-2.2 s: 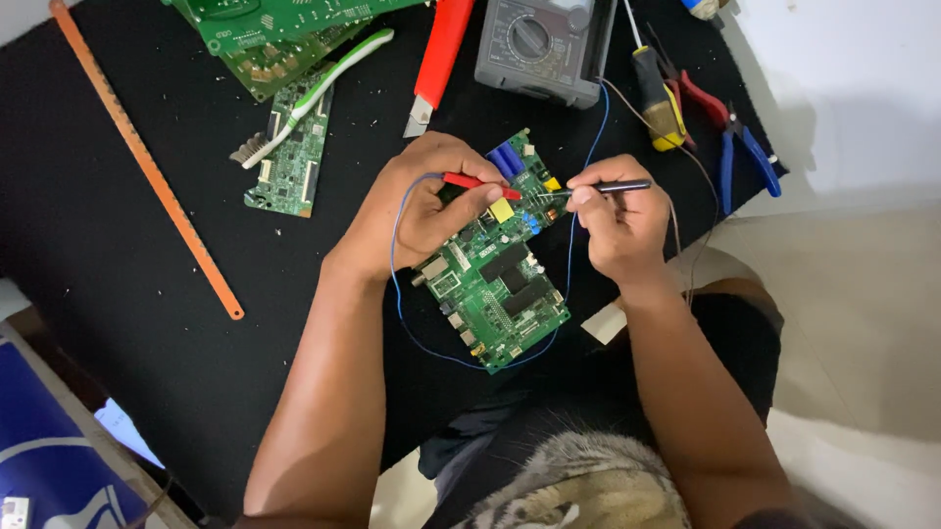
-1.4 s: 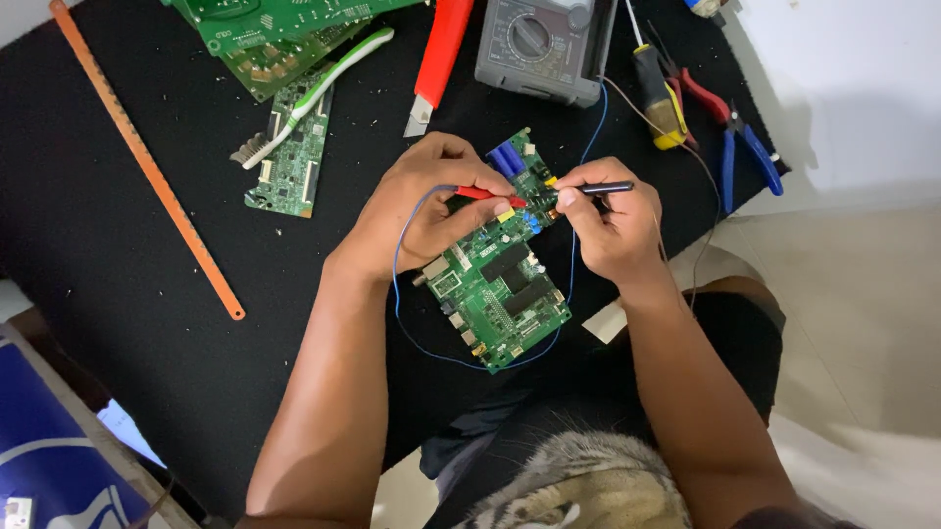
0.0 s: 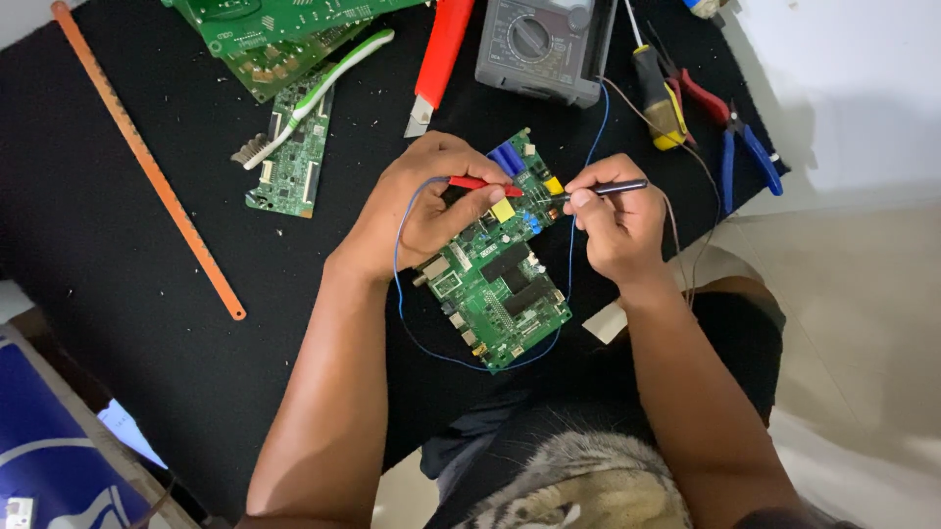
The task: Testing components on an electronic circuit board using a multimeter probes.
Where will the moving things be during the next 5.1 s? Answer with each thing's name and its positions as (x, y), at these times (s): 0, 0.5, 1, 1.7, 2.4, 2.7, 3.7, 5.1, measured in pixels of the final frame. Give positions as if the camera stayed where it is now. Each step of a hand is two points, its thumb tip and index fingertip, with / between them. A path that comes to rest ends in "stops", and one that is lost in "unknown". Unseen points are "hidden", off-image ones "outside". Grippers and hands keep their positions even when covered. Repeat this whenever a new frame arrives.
red multimeter probe: (485, 187) (485, 188) (488, 184) (489, 188) (492, 194) (486, 188) (465, 162) (465, 169)
left hand: (496, 198)/(500, 194) (493, 195)/(497, 191) (499, 197)/(503, 185) (498, 199)/(504, 191) (503, 210)/(505, 196) (500, 205)/(501, 189) (480, 172)/(480, 161) (478, 180)/(478, 171)
right hand: (569, 186)/(566, 187) (570, 190)/(567, 193) (577, 188)/(575, 191) (579, 185)/(577, 186) (570, 181)/(568, 180) (571, 185)/(569, 182) (589, 191)/(587, 172) (571, 196)/(568, 183)

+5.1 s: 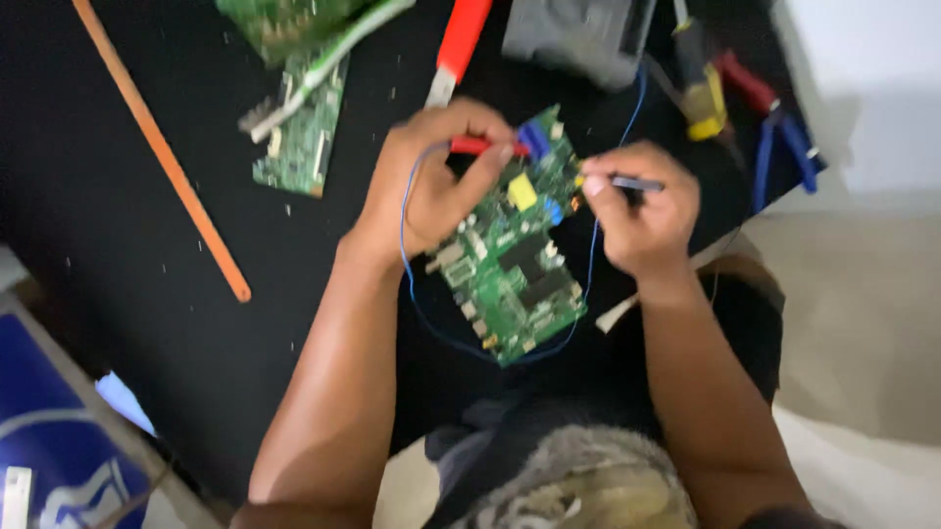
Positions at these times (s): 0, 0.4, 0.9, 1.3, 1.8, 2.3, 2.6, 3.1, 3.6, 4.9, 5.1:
left hand: (501, 159)/(501, 150) (509, 154)/(510, 145) (514, 173)/(509, 153) stops

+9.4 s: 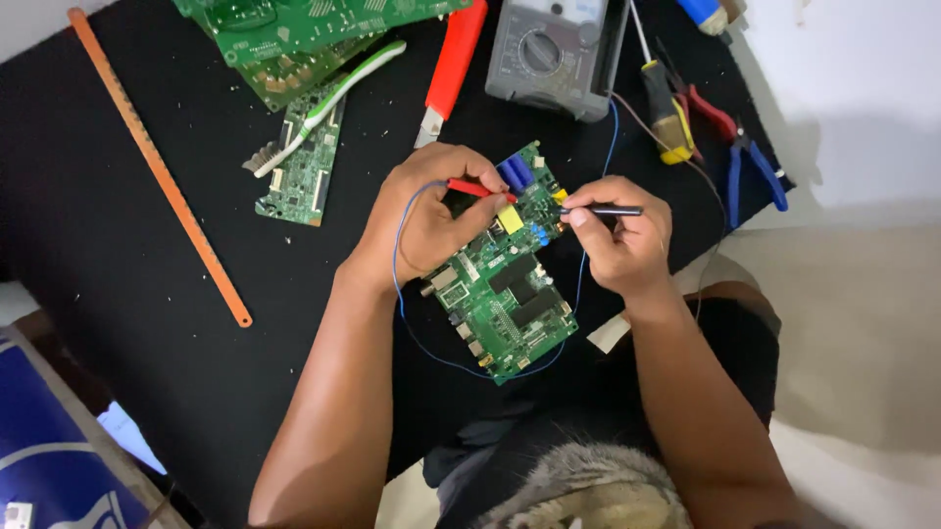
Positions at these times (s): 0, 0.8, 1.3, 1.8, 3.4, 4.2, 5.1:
red multimeter probe: (482, 191) (487, 190) (489, 187) (480, 193) (489, 187) (471, 183) (461, 189)
left hand: (503, 206)/(495, 189) (505, 205)/(502, 187) (511, 198)/(505, 181) (500, 209)/(495, 190) (502, 195)/(499, 182) (485, 188)/(481, 176) (485, 204)/(477, 183)

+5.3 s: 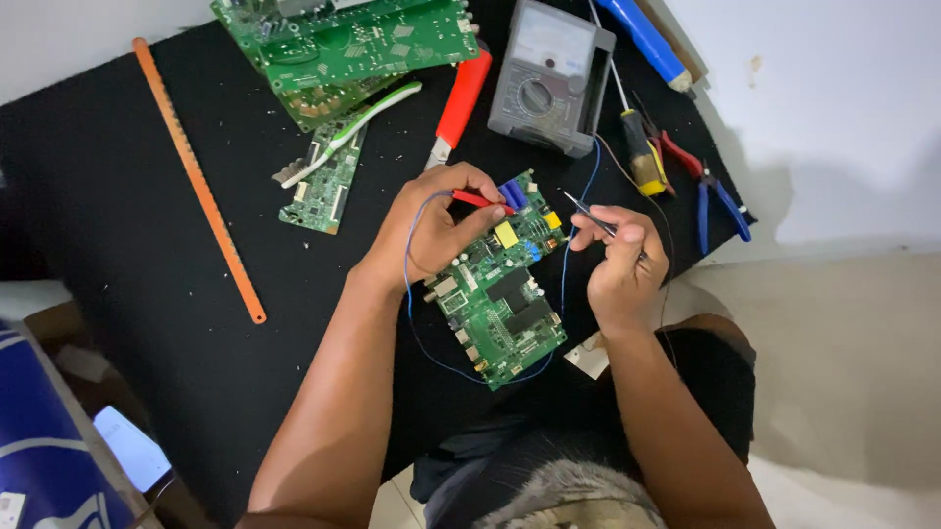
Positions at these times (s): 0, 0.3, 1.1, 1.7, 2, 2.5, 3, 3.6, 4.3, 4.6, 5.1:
red multimeter probe: (484, 203) (487, 203) (469, 220) (506, 212) (475, 207) (484, 214) stops
black multimeter probe: (603, 226) (594, 236) (607, 250) (593, 233) (594, 235) (588, 242) (597, 232) (594, 229) (586, 231) stops
left hand: (504, 216)/(495, 200) (505, 217)/(497, 199) (491, 219)/(492, 210) (492, 212)/(469, 217) (494, 216)/(490, 209) (495, 228)/(496, 212) (505, 223)/(504, 209) (496, 226)/(503, 206) (494, 227)/(502, 215) stops
right hand: (637, 223)/(597, 213) (625, 244)/(584, 218) (587, 226)/(590, 210) (576, 232)/(577, 217) (573, 229)/(576, 222) (558, 241)/(557, 235) (567, 230)/(569, 225) (580, 233)/(578, 222) (571, 235)/(564, 227) stops

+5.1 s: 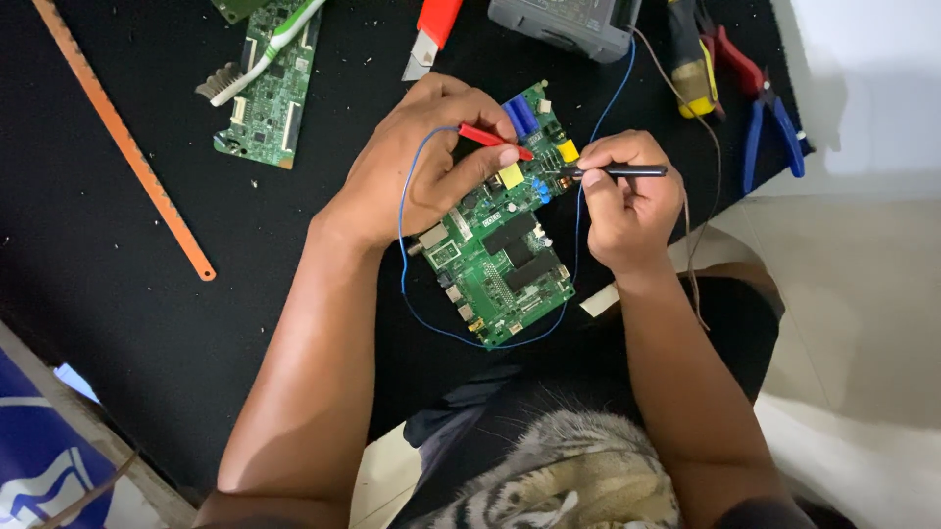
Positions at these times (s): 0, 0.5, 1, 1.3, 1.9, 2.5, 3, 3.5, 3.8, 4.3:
red multimeter probe: (496, 143) (497, 142) (502, 154) (503, 155) (504, 153) (505, 149) (503, 150) (504, 158) stops
left hand: (508, 160)/(506, 152) (510, 158)/(508, 153) (520, 177)/(515, 163) (519, 179)/(514, 162) (514, 175)/(515, 161) (510, 166)/(517, 149) (509, 169)/(516, 152) (511, 182)/(520, 159) stops

